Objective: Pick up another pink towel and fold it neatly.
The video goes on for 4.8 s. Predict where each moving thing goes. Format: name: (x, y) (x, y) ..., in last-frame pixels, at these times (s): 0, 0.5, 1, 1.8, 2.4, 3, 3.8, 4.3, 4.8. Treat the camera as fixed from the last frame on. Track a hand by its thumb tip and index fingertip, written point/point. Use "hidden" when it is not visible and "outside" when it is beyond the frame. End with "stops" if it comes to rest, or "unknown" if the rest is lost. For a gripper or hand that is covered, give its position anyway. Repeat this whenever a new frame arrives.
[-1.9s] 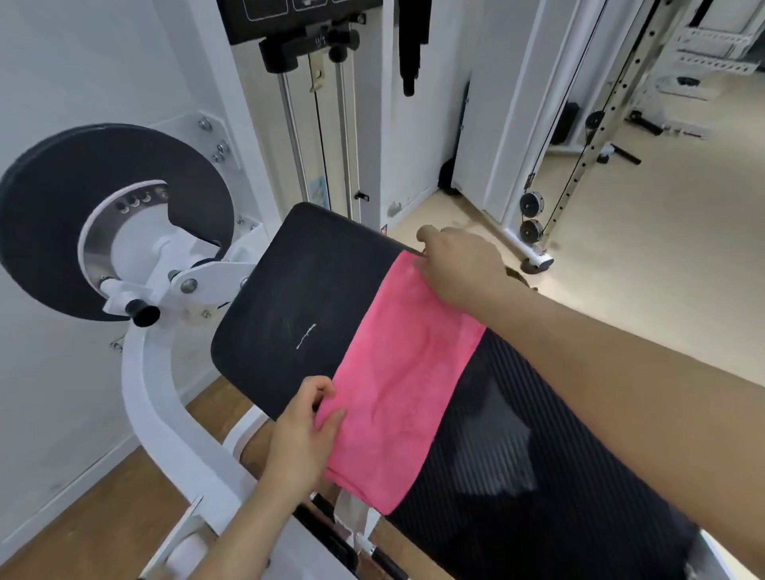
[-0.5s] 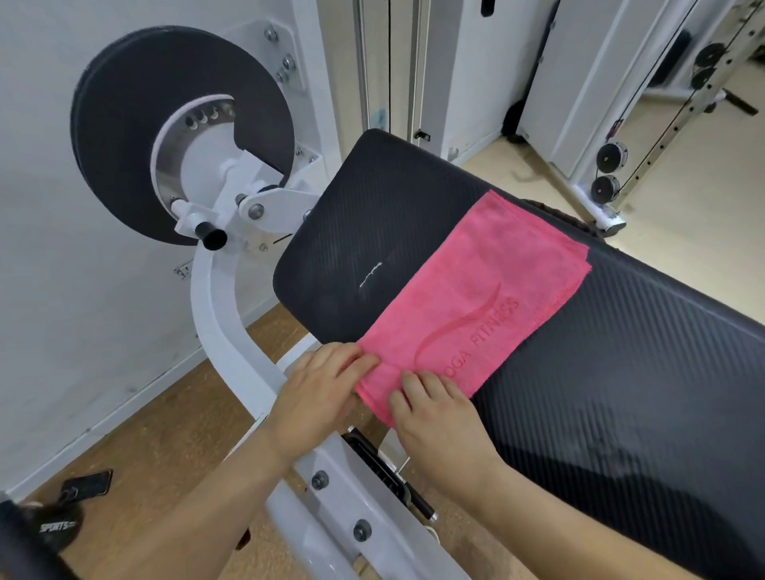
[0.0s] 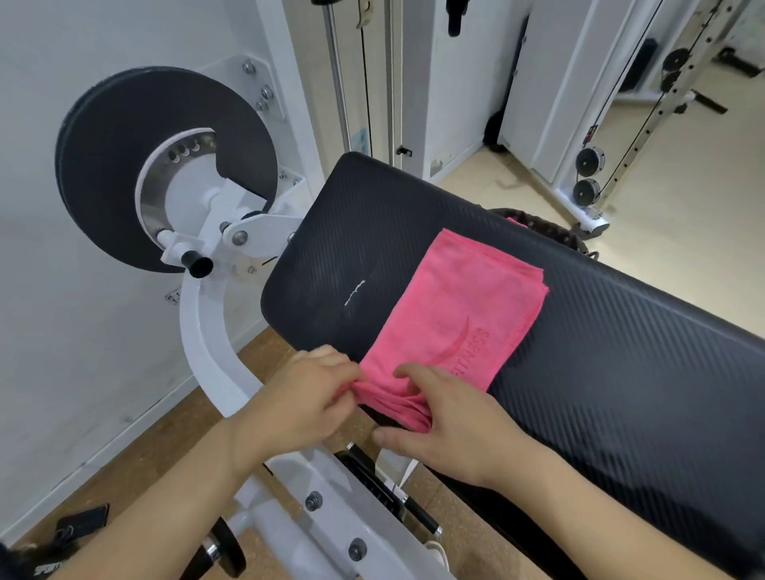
pink towel: (454, 325) (455, 311) (456, 310) (470, 302) (469, 294) (466, 393) (475, 400) (460, 394) (448, 388)
left hand: (352, 391)/(364, 392) (451, 253)/(465, 225) (457, 236)/(461, 235) (452, 307)/(456, 292) (429, 345)/(450, 310) (495, 431)/(487, 393) (478, 400)/(462, 347) (511, 493)/(473, 444) (461, 453)/(457, 440)
right hand: (375, 430)/(389, 374) (512, 277)/(504, 246) (516, 270)/(515, 270) (511, 305)/(481, 267) (484, 377)/(472, 343) (512, 380)/(516, 340) (532, 383)/(541, 378) (511, 451)/(503, 410) (523, 388)/(506, 392)

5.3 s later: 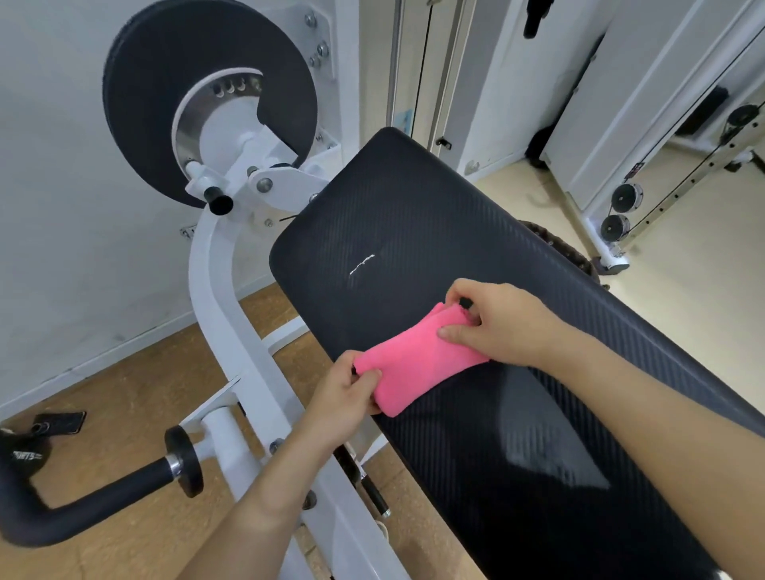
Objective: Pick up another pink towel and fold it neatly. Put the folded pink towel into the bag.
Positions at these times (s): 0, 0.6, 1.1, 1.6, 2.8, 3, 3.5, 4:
pink towel: (421, 359) (412, 361) (417, 341) (423, 366) hidden hidden outside outside
left hand: (376, 366)/(379, 358) (396, 374)/(413, 349) (385, 378)/(395, 328) (442, 372)/(455, 285) unknown
right hand: (438, 326)/(447, 306) (436, 327)/(436, 339) (463, 337)/(432, 311) (429, 332)/(424, 306) unknown

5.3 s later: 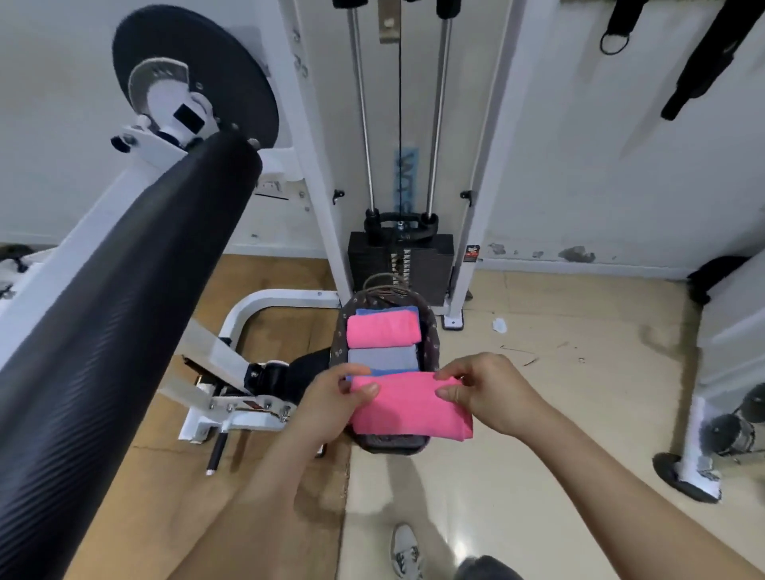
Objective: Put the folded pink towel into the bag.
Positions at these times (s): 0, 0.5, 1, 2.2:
pink towel: (410, 405) (384, 366) (385, 368) (388, 357)
left hand: (377, 386)/(375, 377) (360, 348)/(353, 346) (365, 352)/(366, 330) (367, 345)/(366, 324)
right hand: (437, 393)/(434, 380) (400, 353)/(394, 350) (397, 361)/(391, 337) (397, 326)/(391, 326)

